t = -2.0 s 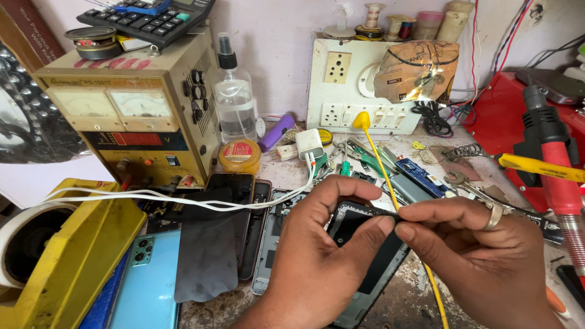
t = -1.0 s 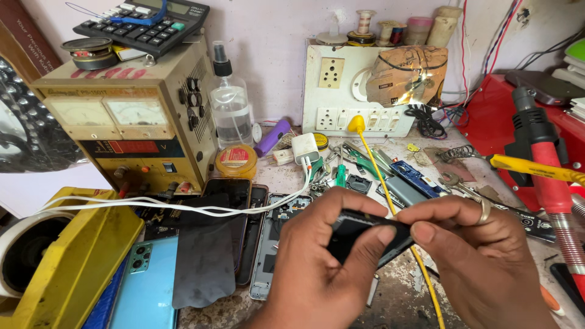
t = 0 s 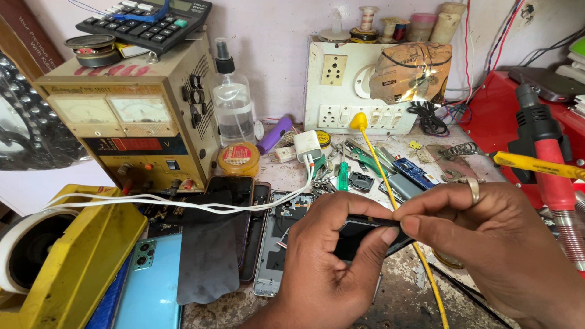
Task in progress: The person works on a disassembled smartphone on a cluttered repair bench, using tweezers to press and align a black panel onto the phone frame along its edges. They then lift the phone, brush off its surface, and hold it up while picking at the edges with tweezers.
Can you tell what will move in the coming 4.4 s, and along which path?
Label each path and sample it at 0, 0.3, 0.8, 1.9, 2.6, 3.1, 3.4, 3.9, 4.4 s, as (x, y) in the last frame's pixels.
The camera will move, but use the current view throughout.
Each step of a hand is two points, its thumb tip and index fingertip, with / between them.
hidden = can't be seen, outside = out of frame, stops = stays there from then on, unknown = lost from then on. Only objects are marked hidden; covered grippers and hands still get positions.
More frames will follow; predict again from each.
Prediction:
phone frame with black and grey panel: (367, 240) (366, 239) (365, 235) (353, 226) (362, 232) (369, 213) (367, 212) (373, 225) (376, 215)
left hand: (391, 230)/(383, 216) (389, 230)/(380, 216) (386, 226)/(374, 213) (363, 204)/(356, 174) (363, 209)/(359, 179) (358, 207)/(366, 184) (336, 182)/(326, 136) (333, 189)/(338, 146) (320, 171)/(333, 136)
right hand: (416, 229)/(410, 218) (416, 224)/(414, 215) (410, 231)/(403, 213) (378, 231)/(381, 184) (398, 203)/(391, 185) (390, 223)/(387, 196) (383, 234)/(377, 215) (391, 243)/(383, 221) (395, 238)/(389, 205)

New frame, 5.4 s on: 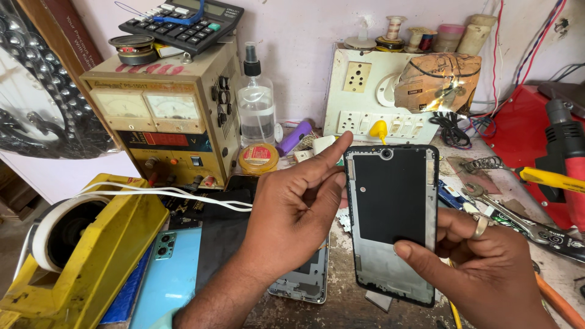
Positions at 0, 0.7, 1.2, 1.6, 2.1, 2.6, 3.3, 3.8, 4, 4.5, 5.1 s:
phone frame with black and grey panel: (392, 226) (378, 225) (404, 210) (392, 212) (379, 216) (386, 215) (380, 221) (380, 218) (384, 218) (420, 192) (431, 183)
left hand: (340, 183)/(348, 138) (331, 194)/(318, 135) (352, 180)/(349, 162) (346, 176)/(348, 169) (346, 176)/(339, 182) (345, 174)/(338, 176) (344, 168)/(342, 170) (343, 175)/(338, 170) (344, 168)/(336, 165) (400, 287)/(392, 289) (383, 219)/(384, 213)
right hand: (406, 255)/(408, 230) (393, 251)/(405, 213) (415, 233)/(431, 203) (404, 244)/(423, 210) (378, 254)/(403, 220) (392, 242)/(409, 208) (387, 249)/(411, 213) (381, 247)/(407, 213) (389, 240)/(407, 206) (425, 214)/(437, 182) (439, 205)/(446, 176)

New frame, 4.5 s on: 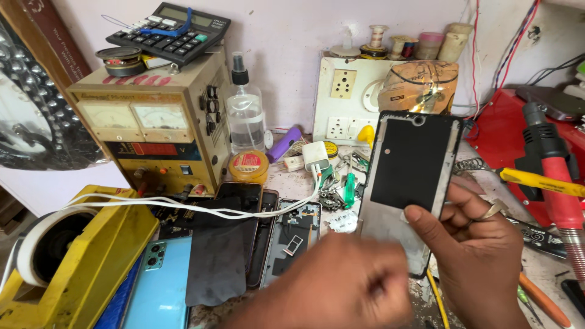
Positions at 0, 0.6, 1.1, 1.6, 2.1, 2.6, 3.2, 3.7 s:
phone frame with black and grey panel: (409, 195) (419, 185) (375, 213) (381, 213) (389, 207) (382, 214) (402, 203) (448, 178)
left hand: (390, 289)/(383, 291) (372, 222)/(373, 216) (327, 173)/(338, 169) (333, 177)/(342, 163) (338, 198)/(349, 163) (344, 198)/(347, 165) (352, 206)/(344, 180) (364, 253)/(375, 247)
right hand: (413, 216)/(424, 184) (427, 206)/(433, 178) (391, 237)/(396, 203) (395, 233)/(404, 201) (402, 231)/(423, 200) (390, 238)/(412, 201) (405, 222)/(427, 194) (451, 196)/(469, 171)

